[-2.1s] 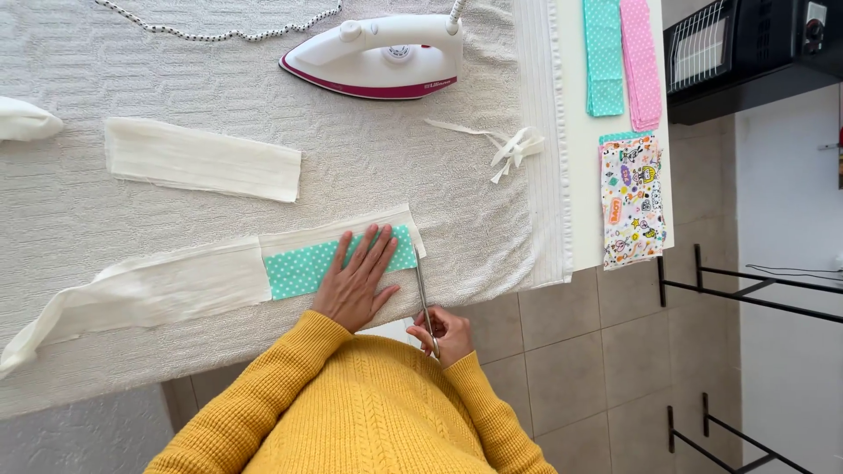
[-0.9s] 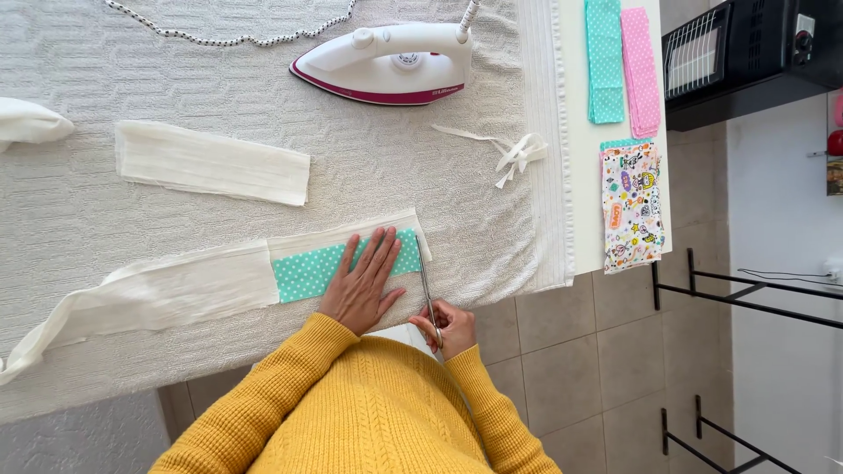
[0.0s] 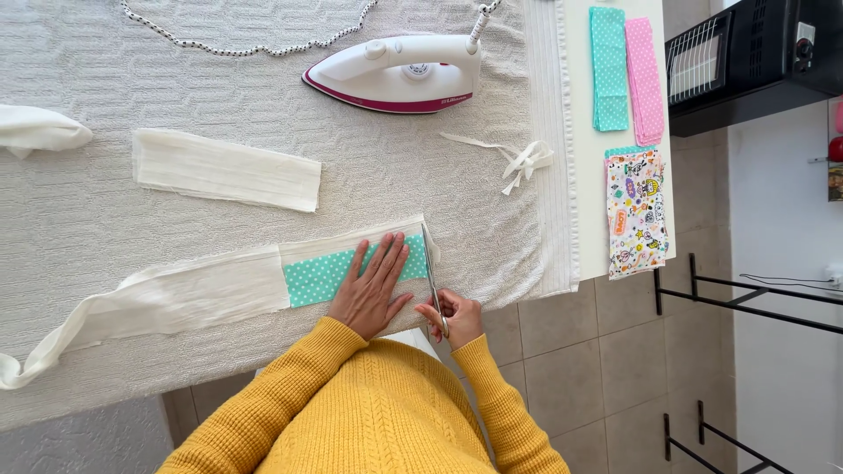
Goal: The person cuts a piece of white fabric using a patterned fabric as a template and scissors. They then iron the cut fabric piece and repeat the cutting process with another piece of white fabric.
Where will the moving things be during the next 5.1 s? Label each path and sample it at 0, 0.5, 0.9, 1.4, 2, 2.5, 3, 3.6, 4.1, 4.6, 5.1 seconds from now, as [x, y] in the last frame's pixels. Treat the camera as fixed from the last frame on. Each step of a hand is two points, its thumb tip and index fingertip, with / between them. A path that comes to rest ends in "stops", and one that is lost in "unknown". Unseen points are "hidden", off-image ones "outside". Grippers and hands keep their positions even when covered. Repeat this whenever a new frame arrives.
metal scissors: [433, 283] [432, 278] [429, 267] [449, 237] [550, 180] [510, 216] [483, 218] [430, 151] [484, 284] [471, 338] [447, 339]
teal polka-dot fabric template: [345, 273] [345, 273] [345, 273] [345, 273] [393, 256] [418, 255] [450, 272] [441, 229] [447, 225] stops
rectangular white fabric piece: [345, 240] [345, 240] [345, 240] [345, 240] [421, 219] [412, 231] [432, 263] [416, 232] [422, 237] [425, 239] [430, 238]
small white fabric scrap: [436, 249] [436, 249] [436, 249] [429, 237] [537, 184] [528, 198] stops
left hand: [414, 296]/[404, 244] [413, 295]/[405, 244] [413, 296]/[404, 243] [399, 268]/[387, 221] [394, 244]/[382, 225] [403, 238]/[394, 226] [399, 277]/[406, 238] [409, 247]/[397, 224] [389, 193]/[380, 175] [415, 291]/[416, 291] [419, 293]/[419, 300]
right hand: [416, 307]/[427, 311] [415, 304]/[426, 308] [411, 293]/[423, 297] [431, 250]/[441, 243] [524, 193]/[539, 184] [482, 238]/[487, 218] [462, 259]/[477, 241] [438, 179]/[440, 152] [466, 307]/[479, 305] [464, 370]/[475, 365] [437, 364]/[444, 362]

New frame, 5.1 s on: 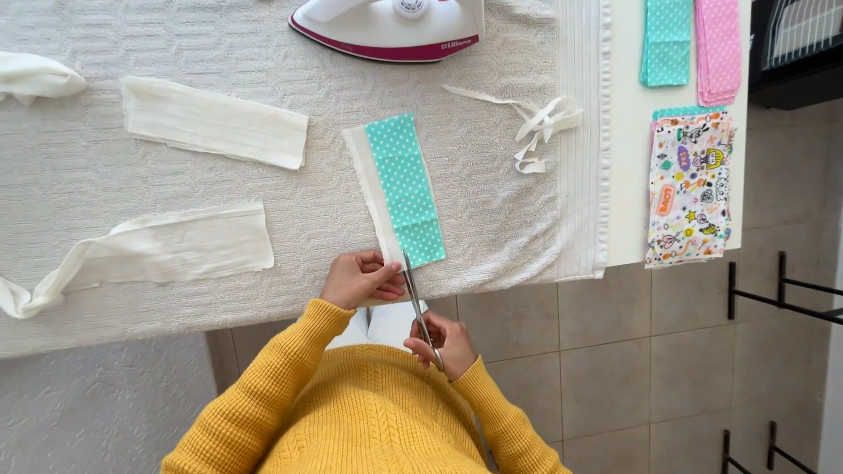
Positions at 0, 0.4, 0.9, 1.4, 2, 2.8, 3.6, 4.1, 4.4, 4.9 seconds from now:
metal scissors: [420, 316] [413, 307] [406, 291] [400, 286] [393, 263] [381, 242] [377, 215] stops
rectangular white fabric piece: [375, 198] [372, 198] [372, 200] [372, 200] [371, 197] [363, 188] [359, 164] stops
left hand: [396, 264]/[397, 272] [396, 265]/[396, 271] [393, 267]/[395, 272] [389, 241]/[389, 245] [386, 233]/[387, 236] [375, 213]/[378, 216] [369, 185]/[373, 186] [366, 186]/[370, 192] [365, 178]/[368, 180] [367, 183]/[369, 179]
right hand: [404, 341]/[415, 341] [397, 334]/[411, 336] [393, 316]/[404, 320] [389, 312]/[405, 317] [384, 292]/[401, 298] [375, 271]/[395, 278] [374, 251]/[391, 259] [375, 251]/[390, 260] [379, 255]/[393, 264] [377, 248]/[390, 258]

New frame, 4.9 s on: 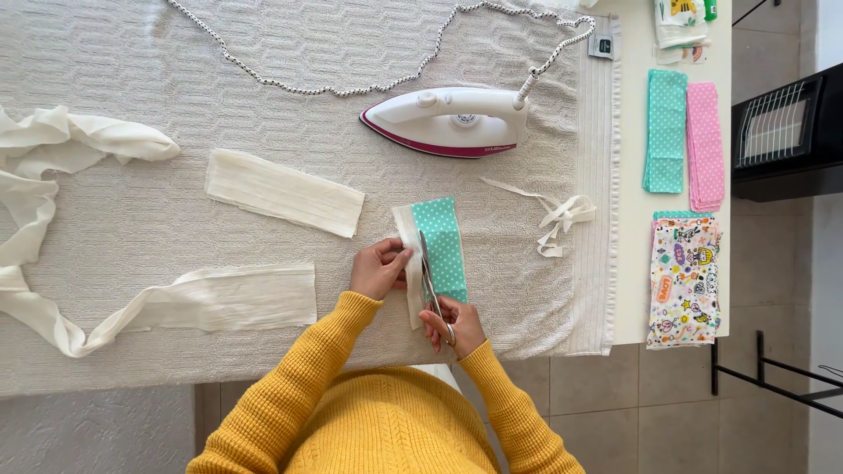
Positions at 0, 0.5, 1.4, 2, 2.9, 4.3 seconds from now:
metal scissors: [432, 288] [431, 279] [424, 249] [560, 279] stops
teal polka-dot fabric template: [441, 259] [442, 258] [443, 252] [450, 260] [402, 241] [260, 148]
rectangular white fabric piece: [408, 234] [410, 233] [420, 238] [428, 242] [414, 223] [265, 131]
narrow white fabric offcut: hidden hidden [411, 252] [547, 250] [537, 230] [537, 230]
left hand: [410, 252]/[410, 247] [413, 253]/[410, 239] [413, 253]/[405, 230] [546, 259]/[548, 240] [380, 214]/[374, 201] [208, 156]/[201, 143]
right hand: [419, 312]/[427, 320] [415, 306]/[427, 313] [411, 271]/[421, 282] [538, 313]/[557, 296] [416, 256]/[423, 218] [285, 172]/[289, 164]

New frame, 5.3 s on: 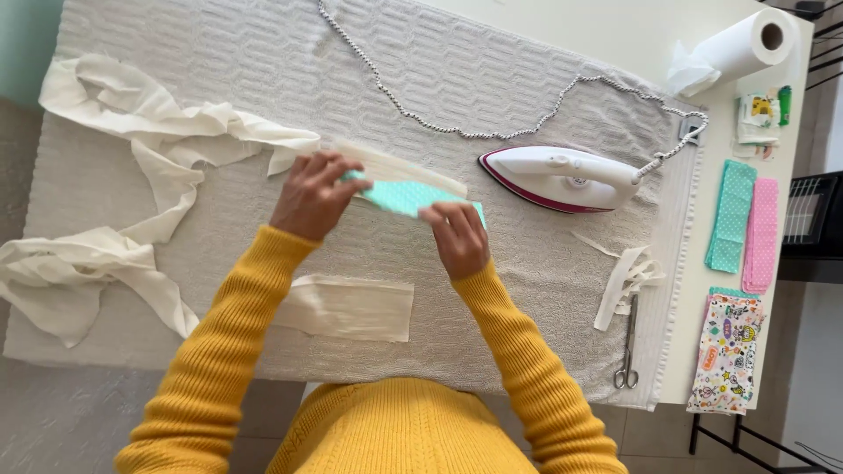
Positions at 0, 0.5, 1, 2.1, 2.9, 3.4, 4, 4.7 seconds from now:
teal polka-dot fabric template: [411, 199] [400, 256] stops
long white fabric strip: [112, 250] [130, 277] [195, 333] [270, 340] [226, 369] [221, 352] [253, 298] [172, 469]
left hand: [362, 195]/[364, 189] [353, 320]/[346, 305] [324, 369]/[321, 348] [516, 377]/[530, 343] [377, 393]/[375, 395] [311, 345]/[312, 347] [202, 262]/[204, 281] outside
right hand: [426, 215]/[426, 210] [372, 323]/[367, 278] [540, 364]/[542, 355] [554, 367]/[553, 358] [595, 357]/[594, 347] [559, 362]/[560, 360] [576, 353]/[577, 351] [735, 372]/[740, 369]

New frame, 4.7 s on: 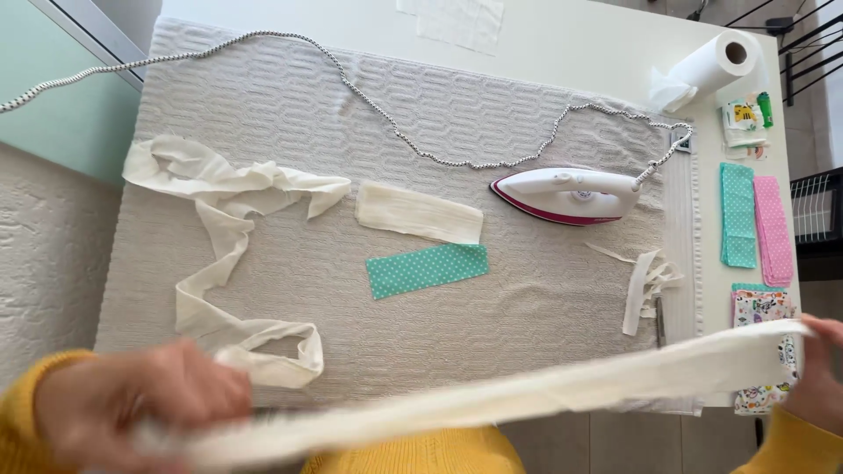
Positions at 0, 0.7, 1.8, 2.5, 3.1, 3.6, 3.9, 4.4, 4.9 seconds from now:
long white fabric strip: [270, 362] [243, 336] [303, 355] [277, 371] [268, 366] [263, 370] [265, 371] [267, 364] [272, 361]
white and magenta iron: [569, 195] [569, 195] [564, 227] [484, 366] [442, 355] [448, 379] [441, 381] [442, 350] [495, 372]
left hand: [175, 445]/[183, 413] [198, 330]/[196, 333] [403, 387]/[410, 372] [373, 366]/[325, 359] [358, 364]/[319, 356] [348, 361]/[309, 357] [344, 363]/[306, 362] [342, 359]/[333, 362] [335, 355]/[331, 362]
right hand: [747, 317]/[751, 312] [567, 379]/[561, 371] [565, 242]/[566, 227] [477, 382]/[492, 356] [437, 375]/[462, 351] [441, 398]/[462, 373] [432, 401]/[454, 374] [433, 366]/[459, 347] [492, 389]/[509, 359]

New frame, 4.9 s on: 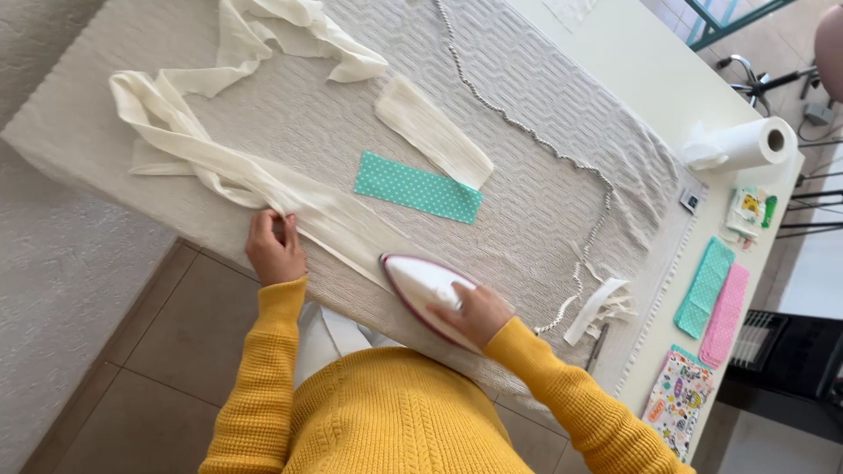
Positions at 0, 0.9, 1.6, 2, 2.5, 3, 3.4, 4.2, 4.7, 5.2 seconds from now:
teal polka-dot fabric template: [418, 187] [418, 187] [418, 187] [418, 187] [449, 201] [466, 312] stops
long white fabric strip: [230, 171] [251, 175] [252, 189] [297, 210] stops
white and magenta iron: [439, 298] [522, 281] [612, 157] [626, 166] [624, 174] stops
left hand: [293, 213]/[285, 218] [290, 209]/[287, 217] [300, 227]/[290, 234] [364, 176]/[348, 155] [398, 191]/[389, 181] [431, 289]/[432, 260] [433, 287]/[434, 259] [430, 278]/[423, 244] [431, 288]/[421, 255] [430, 292]/[421, 253]
right hand: [429, 309]/[455, 297] [518, 285]/[535, 277] [614, 185]/[622, 166] [615, 206]/[637, 192] [490, 221]/[497, 216] [504, 335]/[510, 333] [505, 331]/[510, 330] [510, 330]/[515, 335] [503, 335]/[508, 343] [516, 336]/[532, 342]

